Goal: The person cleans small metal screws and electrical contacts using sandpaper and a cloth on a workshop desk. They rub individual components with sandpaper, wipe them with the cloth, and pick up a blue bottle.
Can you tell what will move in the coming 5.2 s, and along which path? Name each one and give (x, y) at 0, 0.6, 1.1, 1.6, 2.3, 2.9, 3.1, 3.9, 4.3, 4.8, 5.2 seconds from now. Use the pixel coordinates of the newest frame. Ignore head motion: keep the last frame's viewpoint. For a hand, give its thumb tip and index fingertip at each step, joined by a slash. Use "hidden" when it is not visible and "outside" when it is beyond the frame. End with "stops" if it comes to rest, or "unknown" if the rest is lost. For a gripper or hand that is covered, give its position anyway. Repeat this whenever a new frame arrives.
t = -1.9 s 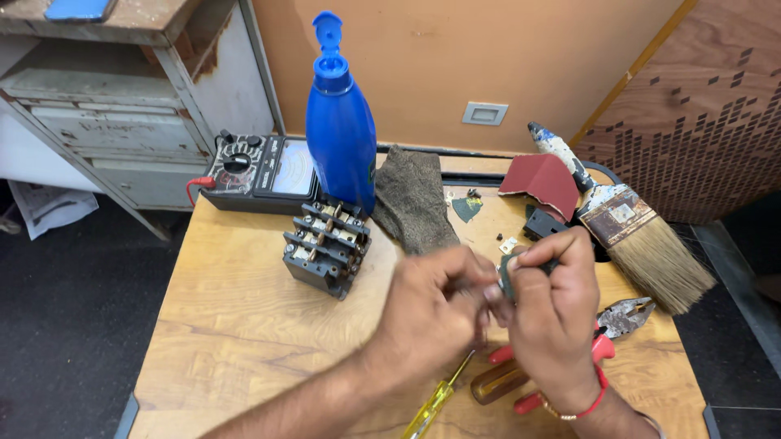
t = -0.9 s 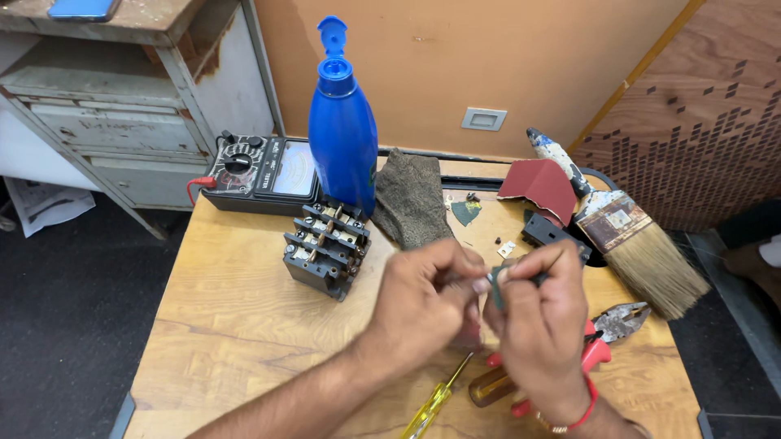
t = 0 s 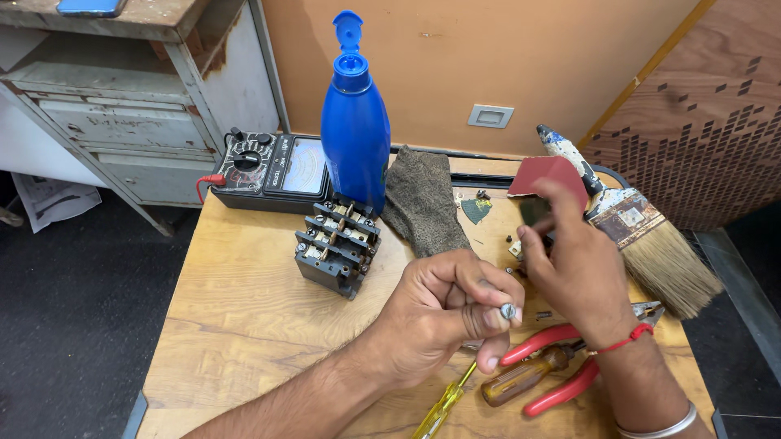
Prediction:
small silver screw: (508, 311) (482, 266) (485, 270) (488, 275) (453, 249) (453, 242) (459, 241) hidden hidden (419, 327) (419, 327)
grey-brown cloth: (425, 201) (434, 200) (433, 204) (437, 204) (457, 246) (456, 186) (432, 185) stops
blue plastic bottle: (355, 134) (357, 134) (375, 151) stops
small tarnished metal contact: hidden hidden hidden hidden (502, 282) (502, 282) (502, 282) (494, 279) (511, 278) (486, 281) (501, 293)
left hand: (497, 317)/(484, 309) (476, 280)/(478, 269) (446, 264)/(462, 247) (466, 271)/(479, 270) (443, 246)/(455, 265) (439, 236)/(450, 254) (451, 241)/(455, 250) (453, 296)/(451, 294) (485, 325)/(484, 299) (485, 348)/(476, 331) (483, 346)/(468, 338)
right hand: (522, 232)/(540, 191) (497, 248)/(496, 240) (461, 268)/(448, 243) (464, 241)/(456, 231) (534, 225)/(532, 219) (493, 153)/(484, 149) (451, 183)/(414, 139) (496, 283)/(500, 272) (512, 273)/(521, 263) (481, 286)/(488, 283) (498, 303)/(503, 298)

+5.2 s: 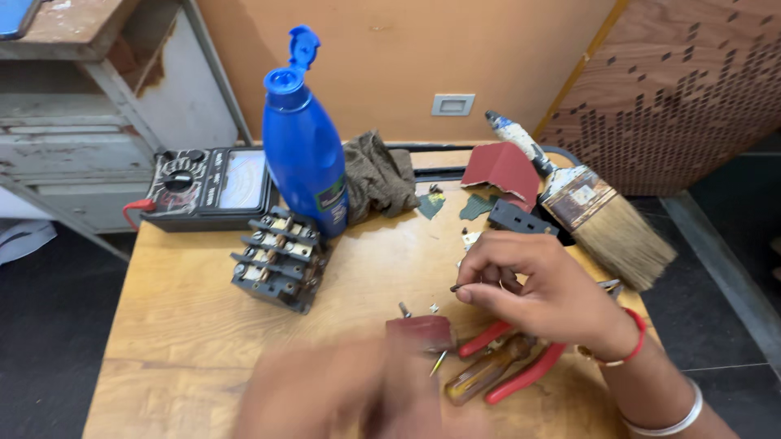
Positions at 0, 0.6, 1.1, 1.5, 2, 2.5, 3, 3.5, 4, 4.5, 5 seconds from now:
folded red sandpaper strip: (420, 332) (420, 332) (413, 363) (453, 331) (446, 313) (437, 294) (447, 281) (431, 302) (419, 301) stops
small tarnished metal contact: (455, 288) (430, 281) (416, 272) (415, 277) (414, 280) (430, 295) (413, 285) (418, 295) (408, 288) (417, 294) (423, 300)
left hand: (441, 343)/(429, 336) (428, 285)/(435, 289) (414, 274)/(423, 279) (418, 283)/(417, 285) (414, 283)/(423, 283) (434, 301)/(440, 296) (417, 285)/(424, 289) (427, 300)/(430, 298) (423, 289)/(427, 290) (426, 295)/(430, 296) (431, 302)/(434, 303)
right hand: (466, 295)/(470, 290) (460, 305)/(457, 295) (442, 356)/(445, 325) (492, 325)/(506, 314) (490, 295)/(483, 312) (495, 301)/(482, 289) (509, 286)/(489, 281) (460, 283)/(462, 255) (442, 276)/(436, 259) (447, 263)/(459, 256) (449, 262)/(459, 253)

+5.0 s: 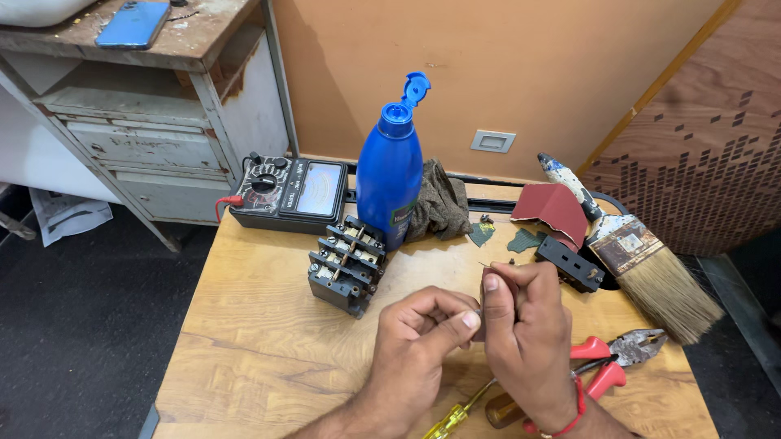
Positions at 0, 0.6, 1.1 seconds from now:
folded red sandpaper strip: (483, 311) (479, 330) (497, 315)
small tarnished metal contact: (480, 313) (461, 297) (451, 299)
left hand: (472, 320)/(475, 322) (458, 304)/(460, 308) (443, 300)/(444, 306)
right hand: (493, 284)/(502, 278) (475, 300)/(468, 292) (498, 286)/(485, 278)

